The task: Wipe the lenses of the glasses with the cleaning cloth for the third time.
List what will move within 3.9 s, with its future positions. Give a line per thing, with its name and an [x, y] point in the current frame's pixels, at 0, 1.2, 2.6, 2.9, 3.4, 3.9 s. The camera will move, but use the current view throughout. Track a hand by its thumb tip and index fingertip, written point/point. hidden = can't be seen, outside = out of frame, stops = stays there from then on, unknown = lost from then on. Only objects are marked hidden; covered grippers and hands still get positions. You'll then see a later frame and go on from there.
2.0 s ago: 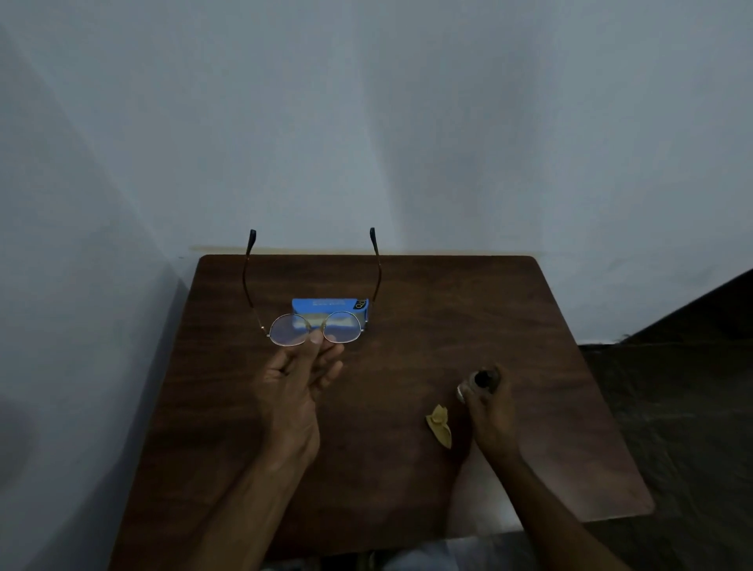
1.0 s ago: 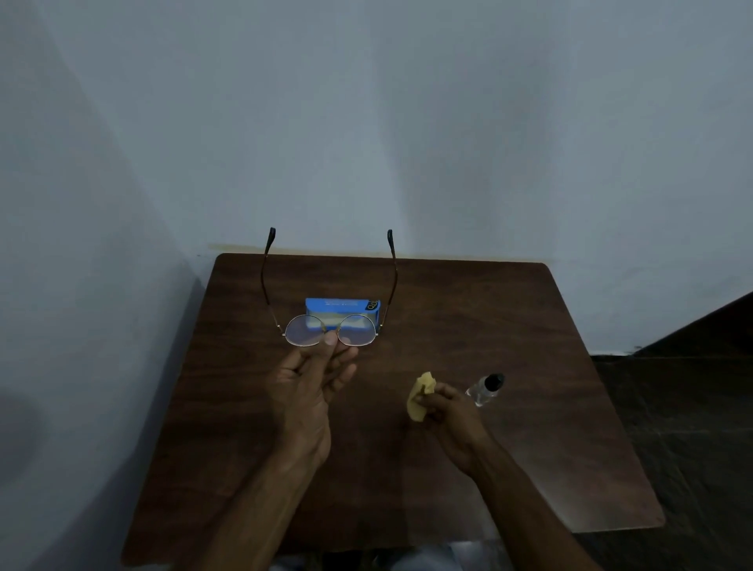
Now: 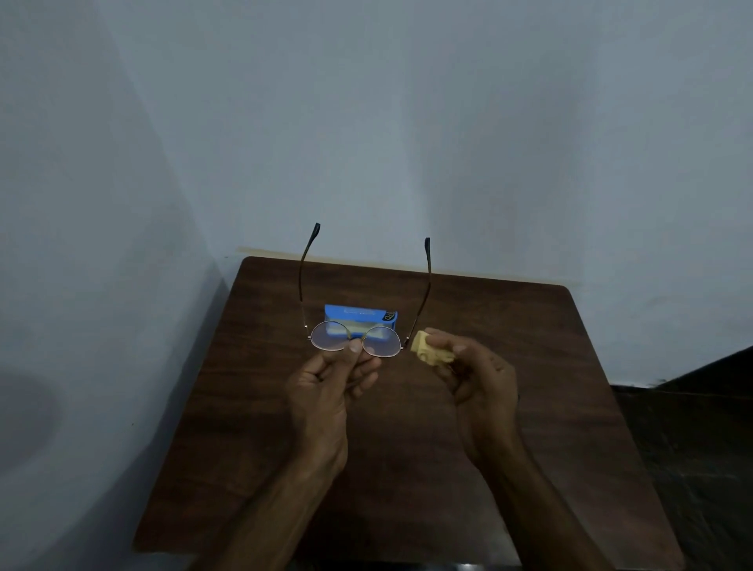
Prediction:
wire-rimmed glasses: [355, 337] [365, 351] [376, 356] [364, 351] stops
yellow cleaning cloth: [431, 348] [452, 315] [466, 288] [448, 307] [426, 340] [441, 286]
left hand: [356, 348]/[361, 345] [367, 362]/[370, 361] [375, 366]/[379, 362] [363, 363]/[363, 354] [363, 359]/[363, 350] [359, 362]/[364, 360]
right hand: [450, 346]/[434, 344] [437, 313]/[483, 277] [451, 277]/[514, 237] [438, 297]/[491, 258] [418, 334]/[473, 299] [433, 272]/[497, 239]

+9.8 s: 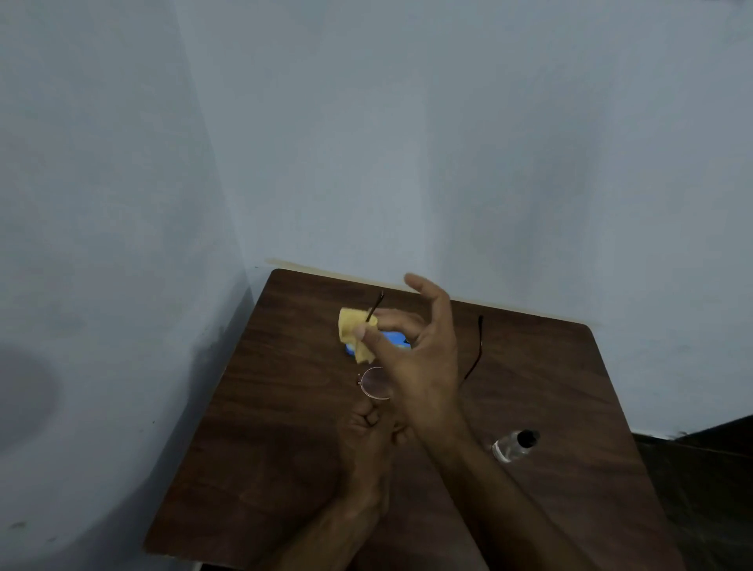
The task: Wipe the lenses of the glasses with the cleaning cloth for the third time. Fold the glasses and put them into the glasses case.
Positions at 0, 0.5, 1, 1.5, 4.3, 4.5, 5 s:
wire-rimmed glasses: hidden hidden hidden [388, 382] [371, 367] stops
yellow cleaning cloth: hidden hidden hidden [413, 266] hidden [447, 481] [447, 481]

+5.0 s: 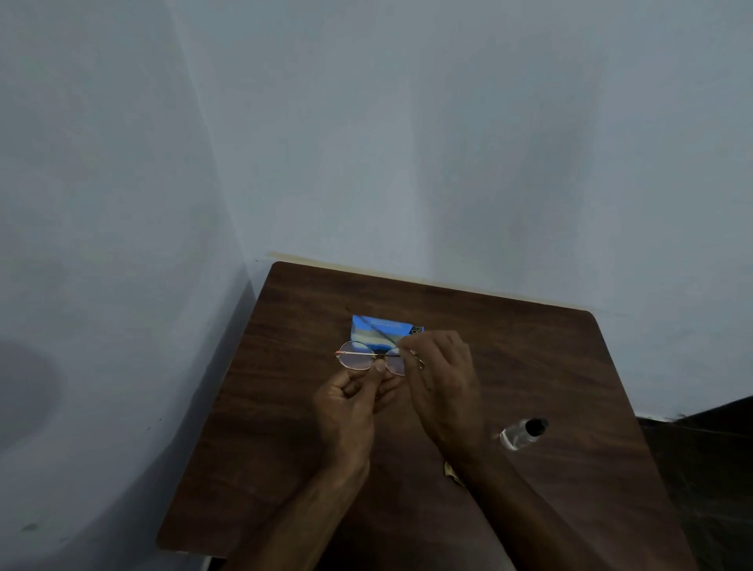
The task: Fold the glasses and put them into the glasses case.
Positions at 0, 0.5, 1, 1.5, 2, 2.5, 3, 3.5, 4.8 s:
wire-rimmed glasses: [379, 356] [382, 354] [385, 357] [415, 353] [451, 343] [426, 341] [412, 333] [396, 326] [382, 335]
left hand: [378, 368]/[379, 365] [383, 367]/[386, 364] [387, 364]/[394, 369] [389, 365]/[396, 374] [366, 363]/[368, 358] [368, 352]/[368, 335] [366, 337]/[371, 312] [368, 343]/[372, 311] [369, 346]/[368, 322]
right hand: [404, 358]/[402, 345] [400, 371]/[395, 353] [418, 385]/[423, 359] [448, 368]/[449, 359] [477, 355]/[474, 350] [450, 348]/[448, 346] [435, 341]/[433, 340] [420, 327]/[417, 330] [401, 339]/[406, 336]

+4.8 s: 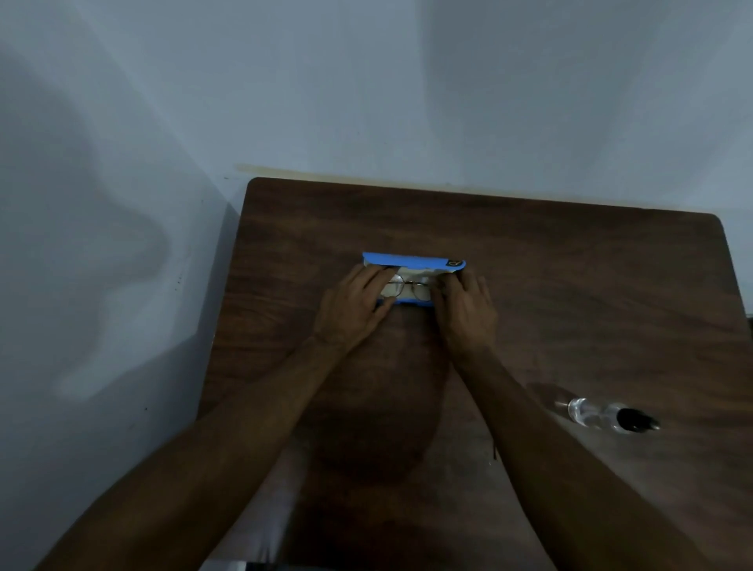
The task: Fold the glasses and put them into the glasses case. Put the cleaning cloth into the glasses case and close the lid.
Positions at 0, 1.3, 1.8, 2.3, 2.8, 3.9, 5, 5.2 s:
yellow cleaning cloth: hidden [510, 446] [486, 422] [471, 403] [479, 384] [417, 283] [409, 292] [412, 291]
left hand: [392, 299]/[389, 265] [457, 407]/[458, 382] [491, 421]/[485, 394] [466, 381]/[471, 373] [468, 388]/[462, 359] [395, 287]/[389, 276] [387, 299]/[387, 284] [373, 285]/[376, 283]
right hand: [437, 288]/[444, 280] [510, 446]/[507, 429] [496, 394]/[498, 390] [486, 409]/[472, 392] [493, 391]/[493, 376] [437, 287]/[444, 279] [431, 305]/[426, 284] [465, 288]/[465, 277]

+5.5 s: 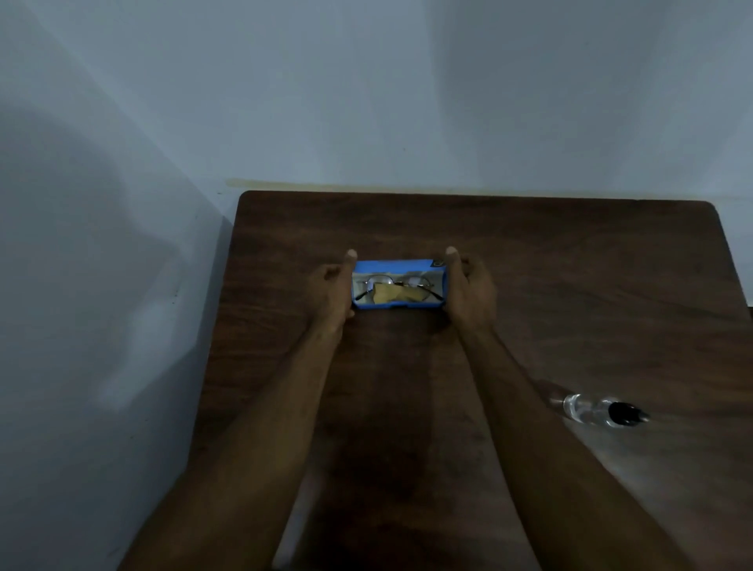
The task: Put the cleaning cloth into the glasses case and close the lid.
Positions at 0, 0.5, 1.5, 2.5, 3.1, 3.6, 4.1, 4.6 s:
blue glasses case: [399, 284] [398, 293] [383, 208] stops
clear spray bottle with black cap: [602, 411] [602, 411] [602, 411] [602, 411] [602, 411] [602, 411] [497, 257] [459, 194]
left hand: [350, 252]/[351, 270] [356, 288]/[351, 268] [341, 207]/[335, 202] [419, 297]/[405, 264] [422, 300]/[395, 267] stops
right hand: [455, 248]/[448, 264] [435, 281]/[446, 270] [427, 207]/[430, 198] [428, 318]/[439, 292] [563, 444]/[574, 447] [579, 411]/[612, 407] [483, 270]/[504, 254] [455, 215]/[465, 205]

